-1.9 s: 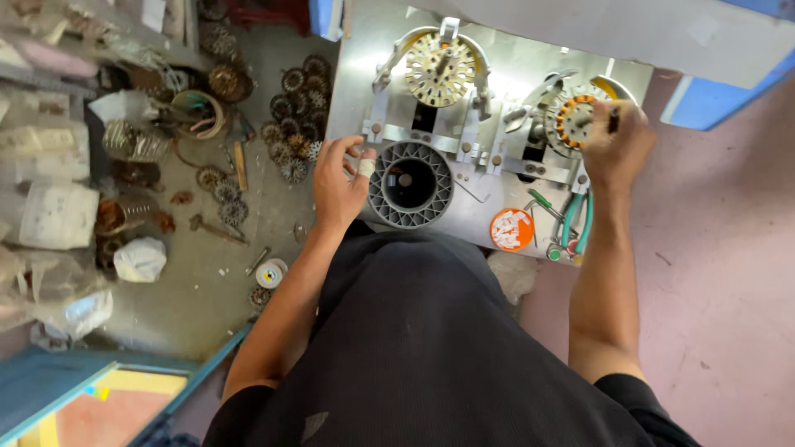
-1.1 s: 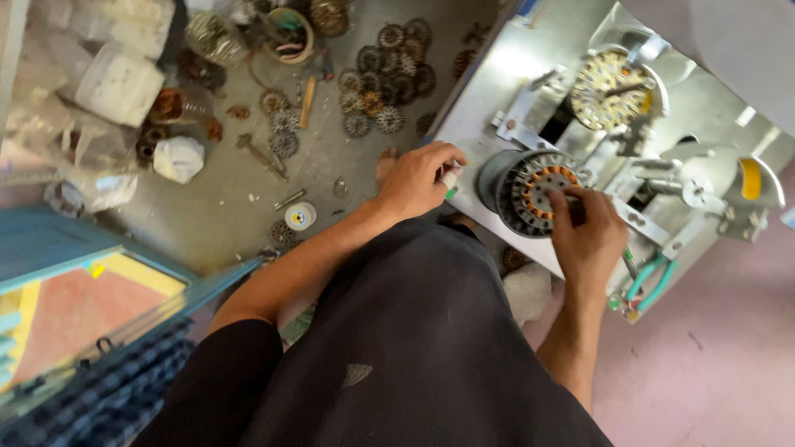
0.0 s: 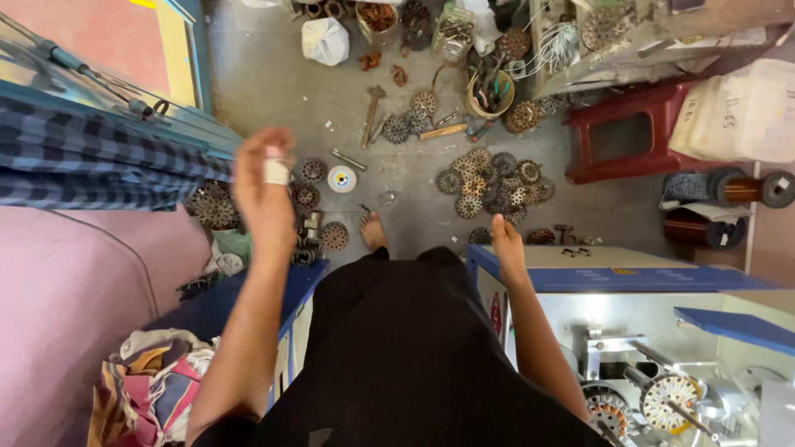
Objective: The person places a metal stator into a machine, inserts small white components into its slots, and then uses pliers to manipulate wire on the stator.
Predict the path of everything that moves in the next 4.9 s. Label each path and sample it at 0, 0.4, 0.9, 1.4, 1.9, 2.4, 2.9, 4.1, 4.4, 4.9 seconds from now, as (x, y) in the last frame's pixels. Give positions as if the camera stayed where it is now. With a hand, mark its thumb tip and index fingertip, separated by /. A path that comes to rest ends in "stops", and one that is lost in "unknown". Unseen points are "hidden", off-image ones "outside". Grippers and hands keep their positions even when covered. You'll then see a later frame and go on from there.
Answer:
clear plastic tub of white inserts: (365, 30) (365, 30) (365, 30) (332, 33) (377, 195) (468, 294) outside outside outside outside
translucent lid marked 12-SS: (367, 29) (367, 29) (367, 29) (343, 36) (379, 197) (472, 295) outside outside outside outside
left hand: (274, 150)/(273, 134) (46, 82)/(28, 104) (275, 153)/(265, 158) (271, 155)/(267, 154) (318, 154)/(337, 147) (497, 215)/(503, 247) (643, 426)/(610, 426) outside outside outside
right hand: (496, 214)/(489, 220) (425, 153)/(412, 162) (411, 67)/(403, 83) (351, 92)/(356, 88) (418, 183)/(408, 165) (519, 253)/(531, 253) outside outside outside outside

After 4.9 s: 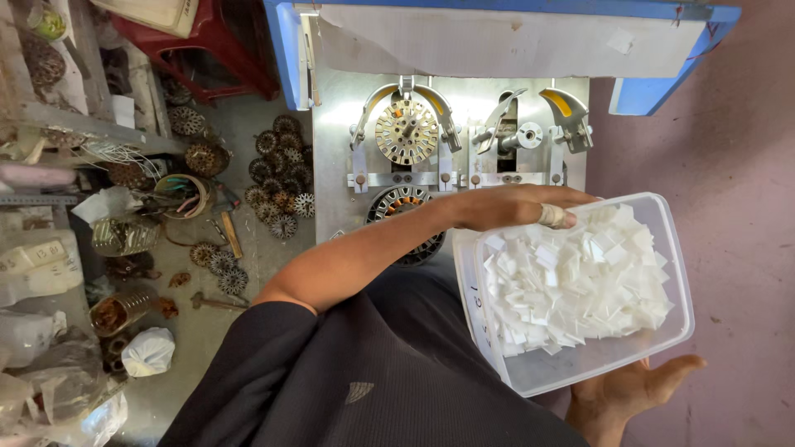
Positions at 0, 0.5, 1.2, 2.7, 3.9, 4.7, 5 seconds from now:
copper-wound metal stator with shaft: (406, 214) (406, 214) (406, 214) (406, 214) (441, 232) (437, 234) (415, 219)
clear plastic tub of white inserts: (574, 291) (605, 191) (601, 159) (551, 132) stops
translucent lid marked 12-SS: (478, 310) (519, 203) (512, 167) (550, 150) stops
handful of white inserts: hidden hidden hidden hidden (612, 97) (546, 168) (450, 248)
left hand: (570, 223)/(592, 204) (486, 179)/(487, 159) (435, 196)/(434, 180) (542, 167)/(513, 127) (414, 226)/(420, 223) (418, 227)/(415, 212) (445, 237)/(440, 223)
right hand: (697, 362)/(645, 294) (655, 245)/(649, 199) (628, 211)/(632, 173) (595, 130)/(618, 120) (608, 97)/(611, 92) (556, 156)/(555, 160) (448, 221)/(447, 228)

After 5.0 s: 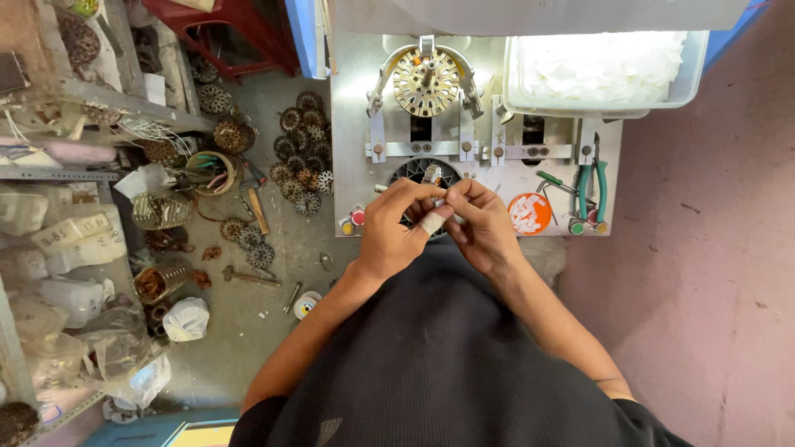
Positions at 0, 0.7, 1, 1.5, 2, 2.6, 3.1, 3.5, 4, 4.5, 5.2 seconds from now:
copper-wound metal stator with shaft: (432, 178) (432, 178) (432, 178) (432, 178) (414, 191) (415, 193) (413, 196) (413, 204) (406, 192) (408, 185) (408, 185)
handful of white inserts: (457, 219) hidden hidden hidden hidden hidden hidden hidden hidden (436, 255) hidden
small white slot insert: (441, 201) (410, 217) (410, 229) (410, 230) (422, 210) (420, 207) (419, 207) (422, 204) hidden hidden hidden
left hand: (449, 205)/(443, 190) (401, 222)/(400, 213) (400, 229)/(399, 222) (399, 235)/(400, 229) (412, 228)/(393, 199) (413, 217)/(409, 201) (408, 217)/(409, 201) (403, 207)/(409, 198) (405, 210)/(411, 196) (416, 252)/(427, 245) (417, 212)/(418, 205)
right hand: (454, 190)/(454, 198) (418, 223)/(423, 218) (418, 233)/(423, 226) (418, 235)/(423, 233) (426, 221)/(430, 203) (429, 206)/(431, 199) (428, 203)/(429, 200) (432, 211)/(435, 205) (452, 195)/(435, 184) (461, 203)/(417, 195) (441, 222)/(447, 218)

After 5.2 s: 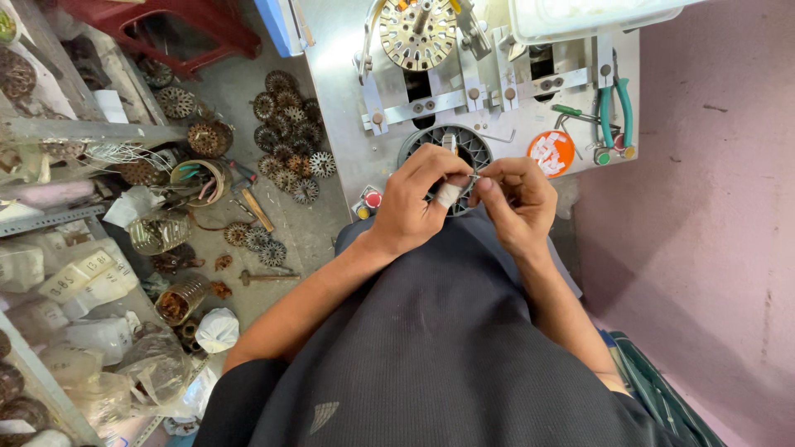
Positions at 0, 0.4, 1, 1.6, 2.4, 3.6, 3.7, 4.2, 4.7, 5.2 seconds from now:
copper-wound metal stator with shaft: (450, 149) (450, 149) (456, 162) (453, 169) (451, 168) (465, 140) stops
small white slot insert: (473, 178) (468, 186) (471, 176) (455, 174) (455, 168) hidden hidden hidden hidden hidden
small white slot insert: hidden hidden hidden hidden hidden hidden hidden (523, 167) (521, 175) (491, 195)
left hand: (463, 177)/(465, 169) (459, 194)/(459, 187) (473, 201)/(445, 172) (442, 182)/(441, 167) (434, 172)/(440, 164) (508, 198)/(517, 180) (514, 203)/(515, 195) (506, 161)/(511, 154) (516, 182)/(517, 172) (485, 197)/(486, 195)
right hand: (484, 182)/(490, 176) (474, 189)/(479, 187) (478, 181)/(478, 166) (462, 173)/(464, 167) (462, 179)/(466, 171) (542, 121)/(484, 132) (544, 121)/(483, 135) (541, 155)/(529, 145) (526, 170)/(533, 164) (495, 197)/(500, 186)

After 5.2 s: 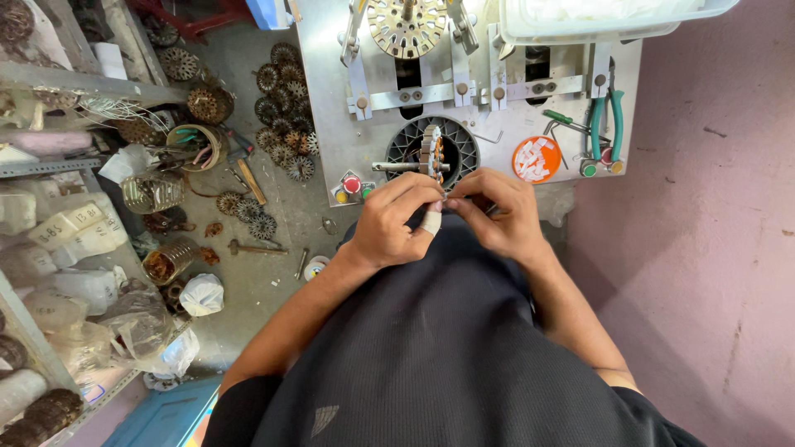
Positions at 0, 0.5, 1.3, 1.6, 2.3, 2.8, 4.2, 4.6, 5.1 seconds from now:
copper-wound metal stator with shaft: (431, 156) (425, 160) (425, 161) (423, 162) (421, 142) (421, 142) (426, 166) (428, 162) (428, 158)
small white slot insert: (445, 200) (429, 180) (429, 179) (424, 179) hidden hidden hidden hidden hidden
small white slot insert: hidden hidden hidden hidden hidden (432, 188) (444, 167) (439, 170) (433, 167)
left hand: (437, 201)/(437, 199) (407, 185)/(406, 175) (408, 182)/(411, 171) (408, 185)/(410, 173) (435, 205)/(448, 201) (426, 173)/(423, 152) (433, 213)/(422, 136) (437, 205)/(429, 118) (429, 203)/(414, 129)
right hand: (452, 202)/(456, 192) (435, 185)/(435, 171) (439, 183)/(440, 174) (435, 185)/(434, 175) (486, 157)/(434, 158) (444, 191)/(451, 185) (452, 177)/(451, 159) (446, 177)/(448, 163) (439, 177)/(439, 165)

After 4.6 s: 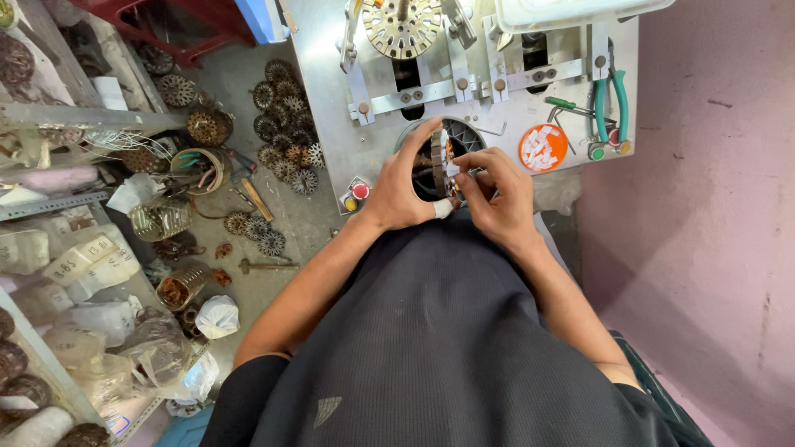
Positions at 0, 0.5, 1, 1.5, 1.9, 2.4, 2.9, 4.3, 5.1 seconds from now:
copper-wound metal stator with shaft: (441, 161) (440, 158) (444, 165) (437, 164) (442, 140) (442, 140) (442, 140) (443, 164) (444, 165)
small white slot insert: hidden hidden hidden hidden hidden hidden (464, 174) (449, 166) (448, 168)
left hand: (453, 204)/(438, 118) (445, 203)/(425, 131) (430, 179)/(432, 168) (429, 179)/(429, 169) (480, 201)/(479, 185) (476, 211)/(483, 204) (454, 171)/(452, 163) (455, 205)/(443, 124) (430, 178)/(432, 169)
right hand: (459, 175)/(461, 161) (453, 175)/(452, 164) (459, 173)/(460, 166) (458, 172)/(451, 161) (530, 131)/(467, 123) (526, 143)/(455, 153) (473, 178)/(475, 171) (456, 171)/(456, 160) (458, 172)/(460, 163)

